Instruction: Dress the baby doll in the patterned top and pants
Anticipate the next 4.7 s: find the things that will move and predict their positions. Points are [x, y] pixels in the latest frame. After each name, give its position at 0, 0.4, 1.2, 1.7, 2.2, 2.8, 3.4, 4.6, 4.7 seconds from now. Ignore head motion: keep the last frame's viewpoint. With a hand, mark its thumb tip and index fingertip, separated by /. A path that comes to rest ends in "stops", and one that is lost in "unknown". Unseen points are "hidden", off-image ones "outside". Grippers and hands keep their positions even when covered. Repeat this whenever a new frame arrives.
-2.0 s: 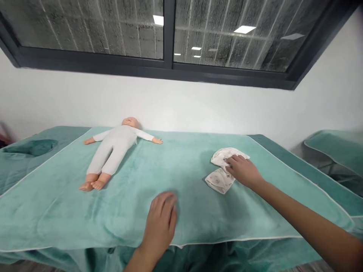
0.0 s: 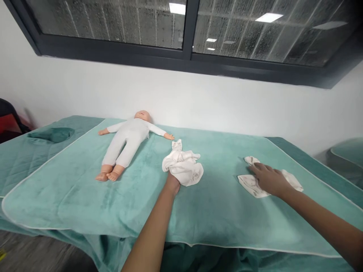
cream patterned baby top: [183, 164] [182, 165] [181, 166] [183, 158] [182, 162] [202, 177] [197, 164] [191, 159] [190, 158]
cream patterned baby pants: [262, 181] [263, 183] [268, 193] [276, 192] stops
left hand: [187, 162]/[186, 154] [184, 162]/[184, 153] [182, 167]/[181, 159] [189, 166]/[199, 154] [167, 169]/[172, 154] [176, 158]/[186, 147] [147, 138]/[150, 131] [178, 146]/[177, 140] [179, 146]/[177, 140]
right hand: [260, 177]/[250, 170] [253, 182]/[258, 163] [257, 183]/[257, 172] [205, 174]/[202, 160] [214, 146]/[220, 146] [224, 156]/[217, 150] [242, 147]/[234, 146] [197, 145]/[198, 144] [198, 145]/[199, 142]

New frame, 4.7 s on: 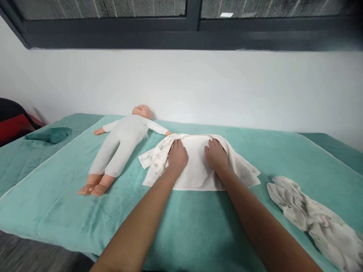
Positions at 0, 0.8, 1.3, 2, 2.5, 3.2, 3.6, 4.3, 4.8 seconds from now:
left hand: [183, 148]/[181, 140] [193, 159]/[190, 152] [195, 195]/[202, 183] [185, 194]/[188, 193] [186, 191]/[188, 192] [186, 188]/[189, 188] stops
right hand: [207, 147]/[209, 142] [204, 158]/[201, 151] [224, 194]/[221, 184] [228, 188]/[226, 189] [200, 151]/[204, 144] [245, 159]/[249, 157] [257, 151]/[254, 150] [258, 153]/[261, 157] [268, 155]/[268, 151]

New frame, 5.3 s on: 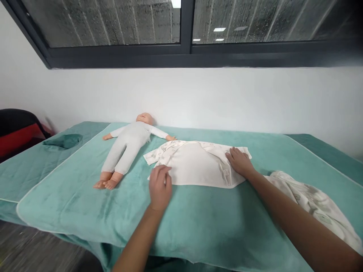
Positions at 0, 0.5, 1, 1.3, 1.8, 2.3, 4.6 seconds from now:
baby doll: [134, 137] [134, 137] [134, 137] [134, 137] [134, 137] [134, 137] [200, 156]
left hand: [165, 174]/[170, 169] [147, 157]/[150, 152] [151, 166]/[156, 160] [168, 181]/[171, 180] [168, 181]/[168, 186] [162, 180]/[163, 185] [190, 157]/[189, 155]
right hand: [227, 154]/[228, 153] [182, 161]/[182, 154] [174, 152]/[174, 151] [176, 152]/[176, 149] [176, 167]/[175, 157] [198, 159]/[201, 152] [202, 136]/[200, 140]

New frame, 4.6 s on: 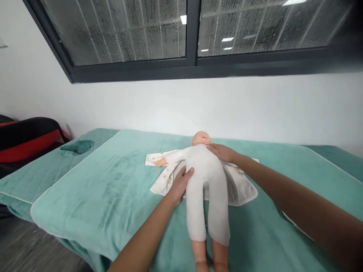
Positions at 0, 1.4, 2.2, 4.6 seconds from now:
baby doll: [204, 168] [207, 167] [206, 167] [191, 165]
cream patterned baby top: [230, 184] [178, 176] [179, 171] [217, 166]
left hand: [193, 168]/[193, 166] [165, 152]/[165, 154] [175, 147]/[179, 152] unknown
right hand: [207, 146]/[205, 149] [176, 156]/[182, 158] [220, 153]/[224, 153] [224, 153]/[220, 145]

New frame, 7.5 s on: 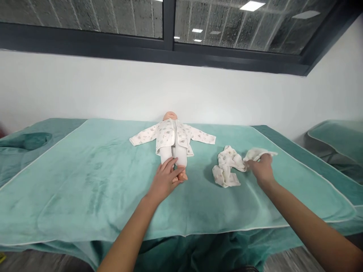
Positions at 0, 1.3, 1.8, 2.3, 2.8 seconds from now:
baby doll: [172, 138] [169, 129] stops
cream patterned baby pants: hidden [181, 181] [159, 174] [167, 179] [156, 183]
left hand: [181, 180]/[184, 170] [181, 153]/[173, 149] [149, 116]/[146, 123] [171, 141]/[173, 140] [159, 134]/[162, 132]

